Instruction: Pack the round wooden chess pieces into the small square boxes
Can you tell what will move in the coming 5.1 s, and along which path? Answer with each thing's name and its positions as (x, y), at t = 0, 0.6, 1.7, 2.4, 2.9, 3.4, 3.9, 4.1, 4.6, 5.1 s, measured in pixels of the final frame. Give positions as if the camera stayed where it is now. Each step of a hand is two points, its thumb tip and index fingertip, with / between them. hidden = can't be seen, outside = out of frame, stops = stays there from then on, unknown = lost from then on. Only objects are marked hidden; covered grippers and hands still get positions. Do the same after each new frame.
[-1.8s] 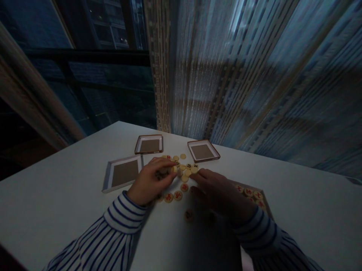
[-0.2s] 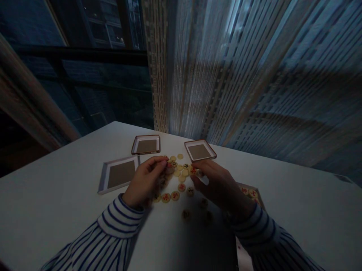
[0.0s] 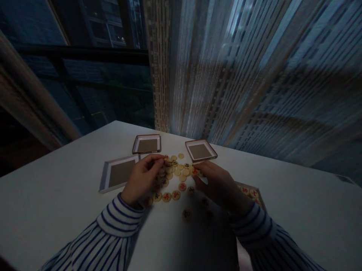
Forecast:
round wooden chess piece, red character: (195, 172) (191, 183) (188, 183) stops
round wooden chess piece, black character: hidden hidden (190, 169) (190, 170) (190, 167) (190, 166) (193, 165) (194, 164) (197, 160) (203, 156)
left hand: (166, 159)/(166, 158) (158, 164)/(160, 162) (158, 163)/(163, 161) (158, 163)/(163, 161) (158, 163)/(163, 161) (158, 163)/(162, 162) (159, 164)/(163, 162) stops
right hand: (196, 176)/(192, 168) (195, 182)/(196, 184) (194, 173)/(188, 167) (192, 173)/(187, 169) (192, 172)/(188, 166) (192, 171)/(187, 164) (194, 169)/(192, 163) (193, 169)/(192, 162) (196, 163)/(194, 158) (201, 160)/(199, 155)

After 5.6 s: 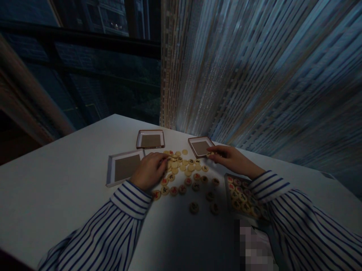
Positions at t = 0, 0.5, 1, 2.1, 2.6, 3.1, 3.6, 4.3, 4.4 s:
round wooden chess piece, black character: (210, 154) (209, 159) (206, 160) (198, 165) (183, 174) (181, 176) (181, 176) (179, 179) (179, 179)
left hand: (166, 160)/(168, 158) (159, 160)/(163, 157) (153, 158)/(157, 154) (162, 162)/(165, 159) (162, 161)/(165, 158) (162, 162)/(166, 158) (163, 162)/(167, 159) stops
right hand: (209, 157)/(205, 151) (208, 164)/(204, 157) (205, 165)/(203, 159) (198, 172)/(195, 163) (182, 179)/(182, 172) (178, 181)/(180, 176) (179, 182)/(180, 175) (194, 168)/(194, 167) (195, 167)/(195, 167)

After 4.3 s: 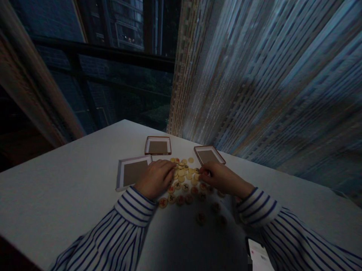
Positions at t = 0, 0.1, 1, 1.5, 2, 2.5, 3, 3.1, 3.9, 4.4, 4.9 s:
round wooden chess piece, black character: (196, 177) (196, 177) (197, 178) (197, 177) (197, 174) (199, 174) (202, 176) (204, 176) (215, 176) (218, 173) hidden
right hand: (201, 177)/(200, 176) (202, 176)/(201, 176) (202, 180)/(194, 178) (199, 180)/(192, 174) (196, 178)/(192, 173) (202, 174)/(196, 170) (202, 180)/(202, 174) (203, 181)/(203, 176) (216, 182)/(210, 175) (216, 173)/(216, 173) (215, 174)/(212, 171)

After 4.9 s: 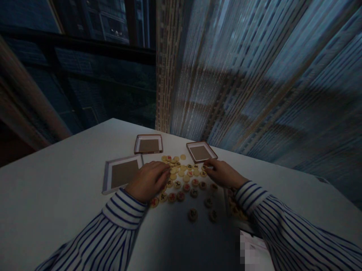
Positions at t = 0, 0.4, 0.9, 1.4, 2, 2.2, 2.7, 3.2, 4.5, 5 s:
round wooden chess piece, red character: (196, 173) (196, 173) (196, 173) (196, 173) (196, 173) (197, 172) (196, 170) (198, 169) (202, 166) (207, 171)
left hand: (168, 172)/(171, 170) (167, 172)/(170, 170) (168, 172)/(171, 170) (168, 172)/(171, 171) (168, 173)/(171, 171) (169, 173)/(172, 168) (170, 176)/(173, 167) (171, 175)/(174, 167) (166, 171)/(169, 165) (159, 168)/(166, 161)
right hand: (206, 169)/(204, 167) (207, 170)/(204, 166) (208, 170)/(205, 165) (198, 176)/(195, 173) (198, 176)/(196, 175) (198, 175)/(192, 170) (195, 173)/(192, 171) (196, 173)/(195, 168) (203, 168)/(200, 163) (209, 177)/(204, 168)

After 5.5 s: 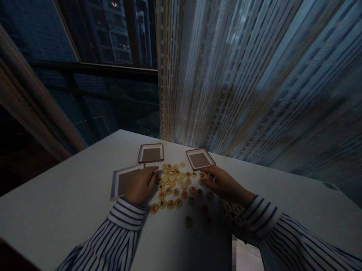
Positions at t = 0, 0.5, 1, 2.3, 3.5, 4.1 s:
left hand: (156, 173)/(158, 168) (160, 175)/(161, 171) (167, 174)/(168, 172) (167, 175)/(168, 169) (161, 169)/(160, 165) (161, 174)/(162, 166)
right hand: (204, 180)/(198, 171) (198, 178)/(193, 176) (201, 180)/(197, 179) (198, 179)/(193, 173) stops

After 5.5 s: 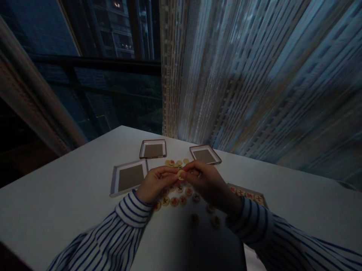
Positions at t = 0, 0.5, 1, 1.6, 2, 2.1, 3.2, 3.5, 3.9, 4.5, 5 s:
round wooden chess piece, black character: (182, 175) (186, 178) (207, 206) (232, 231) (249, 236) (253, 233) (276, 220) (277, 215) (278, 211) (274, 209) (272, 211)
left hand: (180, 177)/(179, 172) (183, 180)/(183, 173) (205, 208)/(203, 200) (233, 236)/(227, 225) (252, 240)/(242, 229) (256, 238)/(247, 228) (254, 221)/(254, 219) (251, 224)/(253, 219) (245, 223)/(246, 218) (240, 221)/(239, 211) (238, 222)/(239, 213)
right hand: (182, 174)/(181, 174) (190, 184)/(184, 175) (216, 218)/(207, 206) (241, 246)/(230, 228) (258, 251)/(251, 235) (263, 249)/(257, 236) (280, 228)/(275, 215) (283, 222)/(280, 215) (283, 218)/(281, 208) (282, 219)/(279, 209) (278, 220)/(274, 210)

